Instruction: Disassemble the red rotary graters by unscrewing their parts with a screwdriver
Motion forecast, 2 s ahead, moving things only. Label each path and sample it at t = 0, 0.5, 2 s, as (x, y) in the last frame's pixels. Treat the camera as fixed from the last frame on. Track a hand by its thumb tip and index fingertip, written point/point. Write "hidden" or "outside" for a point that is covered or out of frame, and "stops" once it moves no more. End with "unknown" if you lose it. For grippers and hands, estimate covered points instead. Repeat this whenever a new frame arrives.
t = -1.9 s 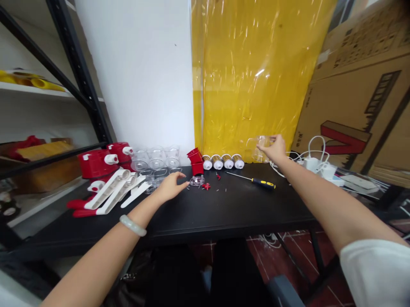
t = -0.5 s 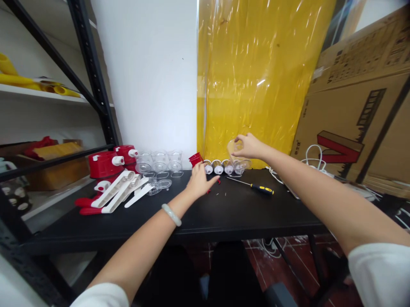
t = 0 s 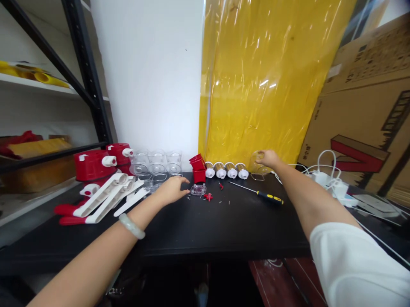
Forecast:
small clear plastic base piece: (199, 189) (199, 189) (165, 189)
left hand: (189, 191)/(190, 184) (195, 195)/(198, 189) (168, 184)/(168, 185)
right hand: (256, 162)/(259, 154) (250, 158)/(254, 154) (195, 180)/(190, 179)

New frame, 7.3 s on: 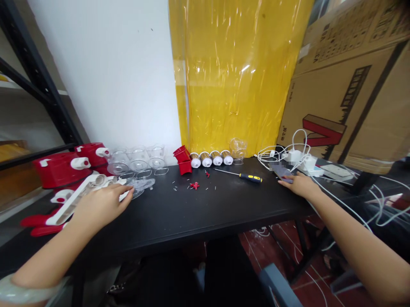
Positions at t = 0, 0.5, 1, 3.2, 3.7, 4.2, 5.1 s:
smartphone: (281, 171) (281, 171) (282, 170) (284, 173) (282, 169) (242, 158) (202, 161)
white charging cable: (343, 207) (343, 207) (343, 207) (343, 207) (343, 207) (334, 221) (244, 211)
left hand: (130, 191)/(130, 190) (130, 192)/(133, 191) (131, 194)/(135, 193) (130, 193)/(128, 191) (130, 192)/(128, 189) (220, 167)/(218, 161) (213, 171)/(199, 153)

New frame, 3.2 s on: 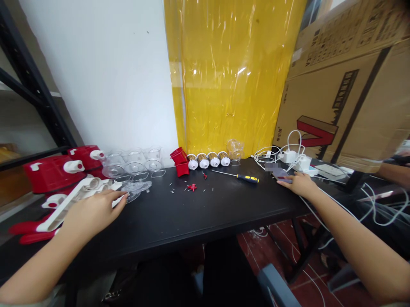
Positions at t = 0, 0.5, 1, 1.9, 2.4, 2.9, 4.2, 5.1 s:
smartphone: (280, 174) (277, 170) (238, 160) (199, 163) (204, 166) stops
white charging cable: (336, 207) (336, 207) (328, 220) (241, 212) (241, 214) stops
left hand: (125, 196)/(124, 195) (126, 196)/(124, 193) (217, 169)/(215, 163) (210, 172)/(196, 155) (202, 161)/(206, 159) (202, 160)/(207, 158) (201, 160)/(208, 158) (199, 161)/(214, 164)
right hand: (278, 181)/(284, 179) (275, 177)/(289, 170) (235, 172)/(250, 160) (210, 167)/(209, 166) (210, 168)/(215, 166) (209, 178)/(212, 163) (213, 169)/(215, 158) (213, 168)/(213, 161)

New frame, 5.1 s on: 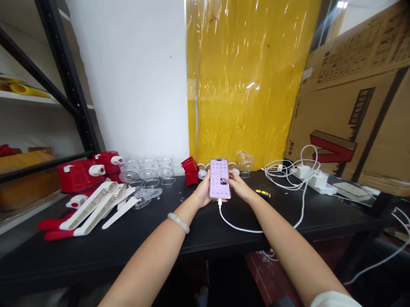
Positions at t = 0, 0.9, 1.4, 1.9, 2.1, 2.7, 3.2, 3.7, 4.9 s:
left hand: (210, 170)/(225, 174) (214, 172)/(219, 168) (214, 171)/(221, 170) (213, 172)/(222, 173) (213, 171)/(223, 173) (213, 171)/(223, 173) (220, 178)/(215, 167) (226, 188)/(215, 168) (224, 185)/(213, 165)

